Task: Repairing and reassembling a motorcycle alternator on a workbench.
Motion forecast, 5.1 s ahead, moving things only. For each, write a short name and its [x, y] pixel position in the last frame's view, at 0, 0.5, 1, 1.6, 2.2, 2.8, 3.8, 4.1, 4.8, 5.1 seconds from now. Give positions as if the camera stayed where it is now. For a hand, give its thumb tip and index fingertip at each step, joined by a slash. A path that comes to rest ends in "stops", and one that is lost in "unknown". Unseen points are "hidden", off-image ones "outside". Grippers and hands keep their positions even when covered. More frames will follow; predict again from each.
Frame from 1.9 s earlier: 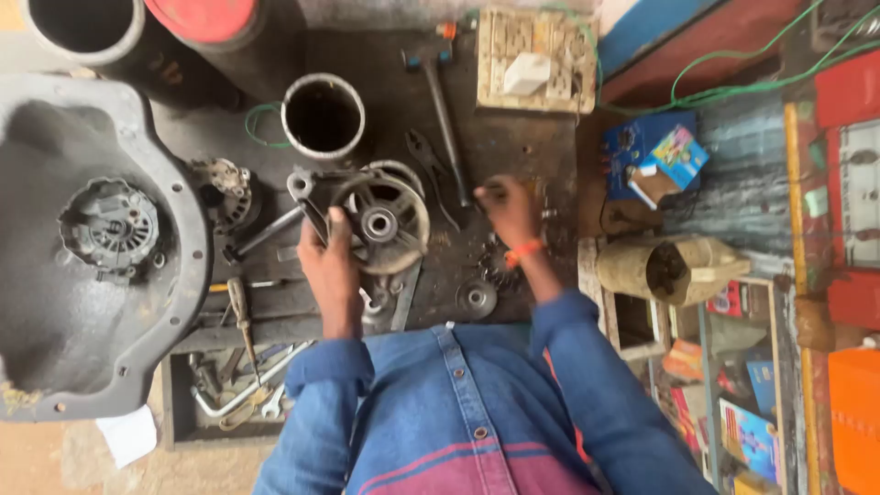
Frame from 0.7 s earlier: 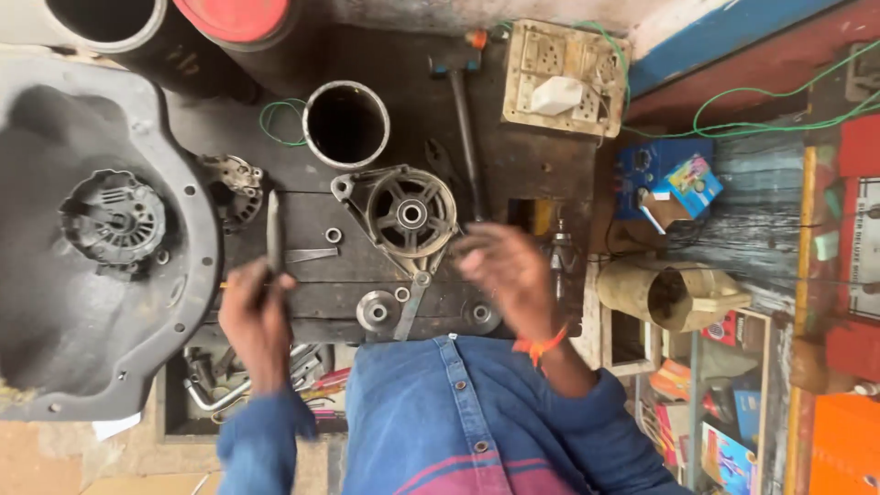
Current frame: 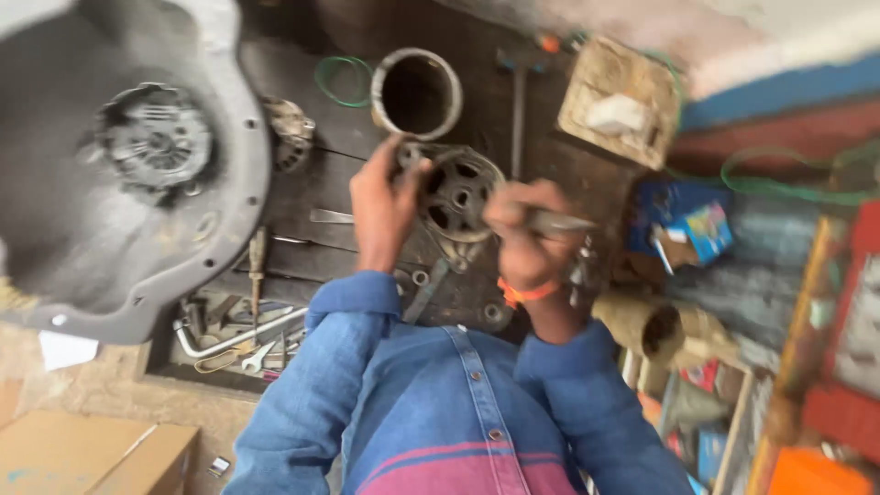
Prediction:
alternator front housing: [459, 197] [460, 200] [465, 197] [405, 203] [447, 257] [470, 273] [436, 234] [454, 203] [457, 224] [457, 224]
long steel chisel rod: [539, 219] [516, 190] [590, 223] [518, 200] [489, 155] stops
steel ball bearing: [463, 198] [463, 198] [463, 198] [409, 203] [450, 257] [473, 275] [524, 264] [543, 273] [533, 280] [443, 315]
left hand: [429, 163]/[410, 135] [436, 162]/[416, 133] [439, 175]/[405, 146] [341, 189]/[358, 177] [423, 244]/[425, 221] [455, 276]/[455, 238] [407, 219]/[411, 216] [420, 184]/[417, 199] [394, 207]/[383, 185] [417, 321]/[422, 288]
right hand: [504, 209]/[511, 207] [486, 167]/[493, 176] [591, 208]/[598, 207] [506, 156]/[516, 170] [472, 254]/[464, 225] [500, 268]/[484, 249] [504, 285]/[531, 250] [524, 292]/[548, 261] [523, 299]/[538, 266] [447, 340]/[454, 297]

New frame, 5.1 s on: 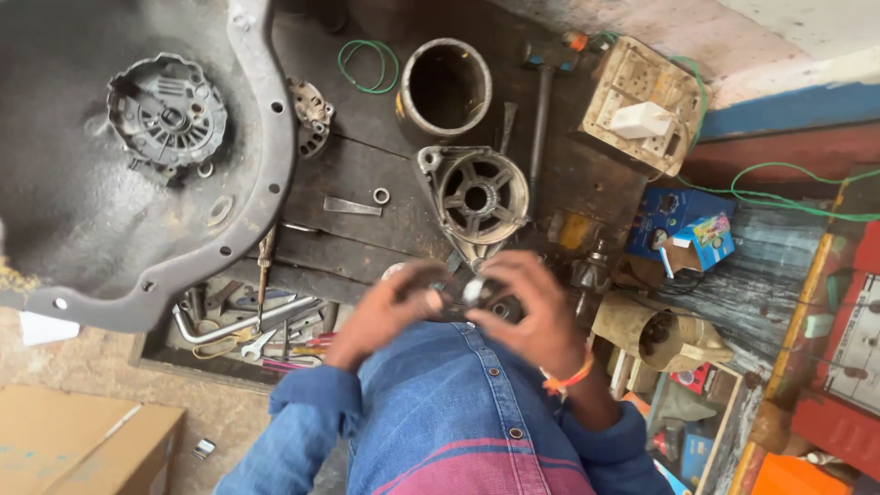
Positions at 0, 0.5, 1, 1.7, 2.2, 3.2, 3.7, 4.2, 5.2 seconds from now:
short steel chisel: [352, 208] [352, 208] [346, 220] [487, 208] [512, 197] [503, 163] [508, 158] [509, 165] [531, 167]
steel ball bearing: [474, 290] [376, 252] [381, 238] stops
left hand: [434, 296]/[437, 264] [373, 250]/[371, 239] [354, 228]/[341, 201] [496, 204]/[495, 173] [493, 199]/[502, 153] [484, 183]/[477, 162] [478, 179]/[479, 159] [473, 186]/[474, 168] [489, 197]/[493, 178]
right hand: [471, 315]/[481, 273] [494, 302]/[499, 269] [512, 298]/[518, 270] [549, 294]/[560, 267] [549, 289]/[559, 263] [555, 285]/[563, 262] [539, 271]/[548, 252] [514, 199]/[524, 168] [499, 209]/[534, 187]

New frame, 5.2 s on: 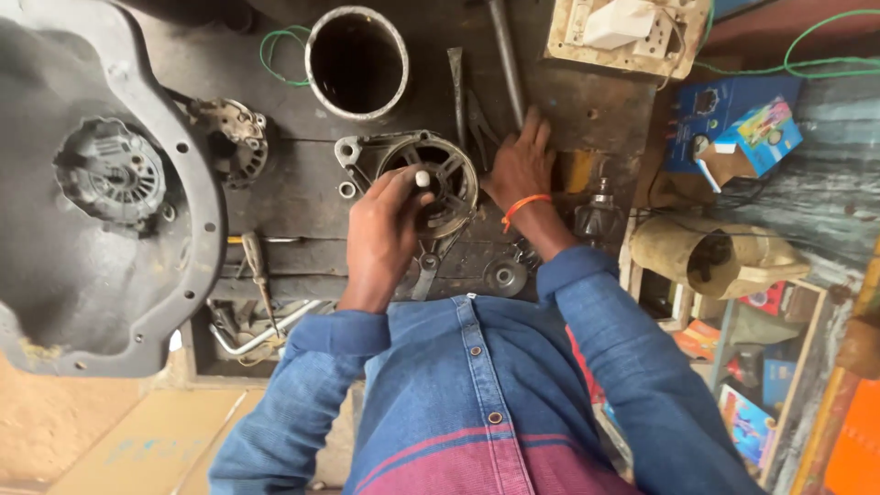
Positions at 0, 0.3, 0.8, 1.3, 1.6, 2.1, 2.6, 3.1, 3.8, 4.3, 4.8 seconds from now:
short steel chisel: [422, 182] [423, 177] [418, 191] [403, 185] [407, 189] [412, 191] [419, 188] [420, 189] [421, 191] [429, 189] [432, 194]
dark combination pliers: [483, 135] [481, 127] [519, 168] [517, 192] [508, 192] [472, 199] [432, 185] [339, 200] [413, 166] [372, 133] [440, 86]
left hand: [424, 196]/[422, 173] [422, 189]/[420, 166] [415, 201]/[415, 170] [406, 201]/[403, 174] [407, 203]/[406, 174] [411, 205]/[411, 178] [409, 208]/[409, 175] [421, 216]/[425, 189] [417, 209]/[415, 180] [418, 210]/[418, 180] [418, 213]/[422, 184]
right hand: [475, 177]/[511, 142] [485, 177]/[517, 140] [546, 231]/[527, 201] [556, 262]/[532, 218] [560, 274]/[534, 223] [543, 288]/[513, 232] [533, 280]/[516, 199] [478, 282]/[475, 211] [491, 273]/[511, 201] [514, 240]/[497, 160] [542, 207]/[572, 110]

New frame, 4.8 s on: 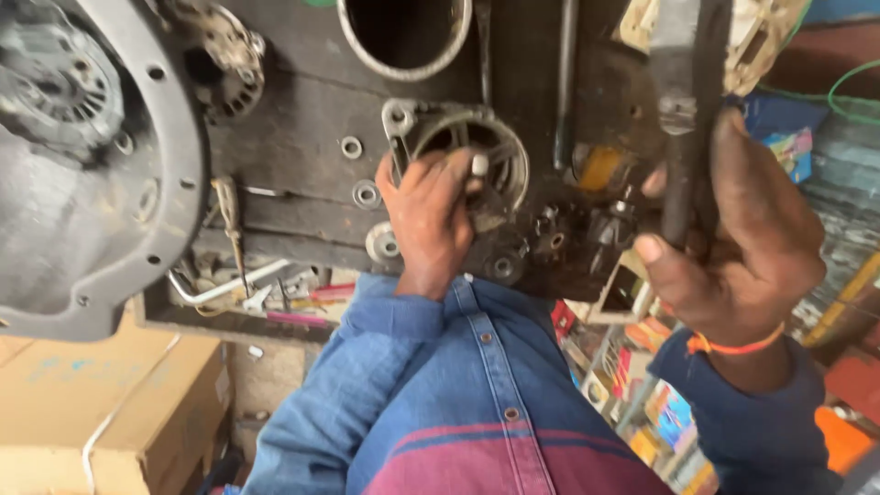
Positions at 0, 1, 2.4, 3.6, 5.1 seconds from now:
alternator front housing: [467, 162] [463, 134] [451, 125] [463, 120] [458, 145]
short steel chisel: [478, 166] [464, 156] [466, 153] [456, 144] [417, 130]
dark combination pliers: [685, 110] [542, 153] [540, 149] [592, 128] [620, 175]
left hand: [455, 184]/[471, 154] [465, 172]/[470, 144] [449, 174]/[459, 128] [456, 151]/[459, 127] [416, 142]/[427, 124]
right hand: [641, 231]/[729, 125] [585, 223]/[575, 145] [597, 218]/[583, 143] [618, 210]/[596, 144] [649, 237]/[633, 170]

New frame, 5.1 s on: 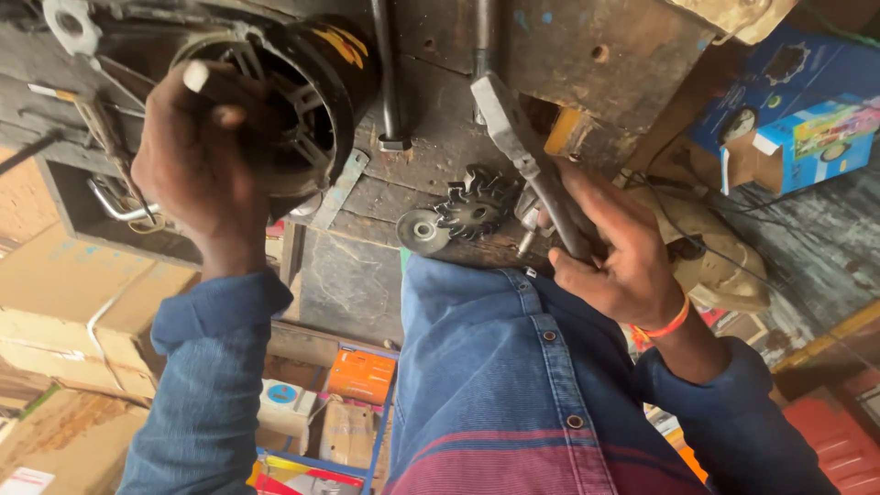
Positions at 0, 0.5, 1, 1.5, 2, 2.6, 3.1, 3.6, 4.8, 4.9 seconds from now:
alternator front housing: [254, 110] [280, 110] [266, 98] [273, 108] [295, 121] [289, 118] [279, 107] [279, 104] [280, 106] [289, 114]
short steel chisel: [204, 80] [252, 83] [236, 97] [238, 90] [259, 97] [260, 100] [242, 97] [244, 88] [241, 78] [253, 82]
dark combination pliers: [533, 162] [501, 149] [400, 89] [401, 88] [330, 59] [368, 26] [434, 73] [439, 81] [359, 65] [351, 67]
left hand: [216, 94]/[210, 73] [270, 89]/[244, 68] [274, 86]/[251, 68] [273, 82]/[256, 78] [284, 92]/[253, 69] [288, 96]/[256, 78] [292, 93]/[244, 74] [288, 90]/[236, 72] [282, 87]/[214, 68] [292, 94]/[229, 70]
right hand: [558, 254]/[551, 158] [539, 237]/[528, 137] [480, 176]/[422, 70] [476, 176]/[425, 71] [454, 137]/[347, 41] [450, 137]/outside [494, 161]/[450, 51] [499, 164]/[452, 63] [443, 145]/[347, 47] [442, 145]/[347, 53]

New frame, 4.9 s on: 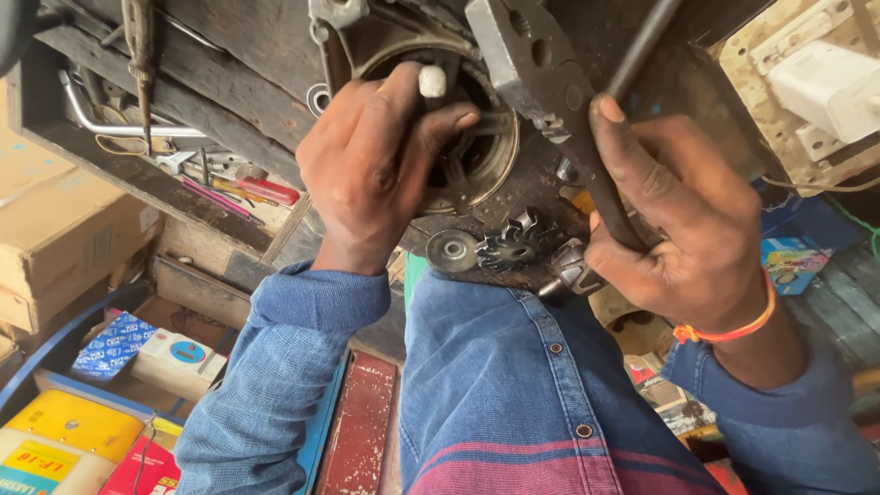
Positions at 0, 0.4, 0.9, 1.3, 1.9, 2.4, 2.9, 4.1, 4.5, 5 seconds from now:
alternator front housing: [440, 124] [430, 138] [428, 131] [507, 140] [460, 147] stops
short steel chisel: [432, 84] [449, 116] [410, 100] [491, 82] [298, 185] [345, 144] [408, 88] [384, 129] [407, 159] [418, 162]
dark combination pliers: [561, 113] [586, 104] [747, 118] [605, 259] [617, 255] [604, 266] [625, 271] [644, 247] [679, 263] [480, 172]
left hand: [463, 109]/[417, 64] [466, 132]/[428, 87] [449, 122]/[407, 79] [500, 124]/[523, 68] [346, 166]/[273, 144] [347, 95]/[317, 54] [409, 104]/[420, 62] [408, 149]/[390, 116] [421, 180]/[385, 130] [421, 188]/[389, 143]
right hand: [608, 215]/[602, 112] [616, 199]/[624, 93] [690, 242]/[786, 103] [598, 326]/[640, 246] [589, 335]/[637, 264] [560, 356]/[611, 285] [583, 356]/[632, 283] [650, 332]/[656, 250] [663, 338]/[710, 252] [598, 284]/[509, 209]

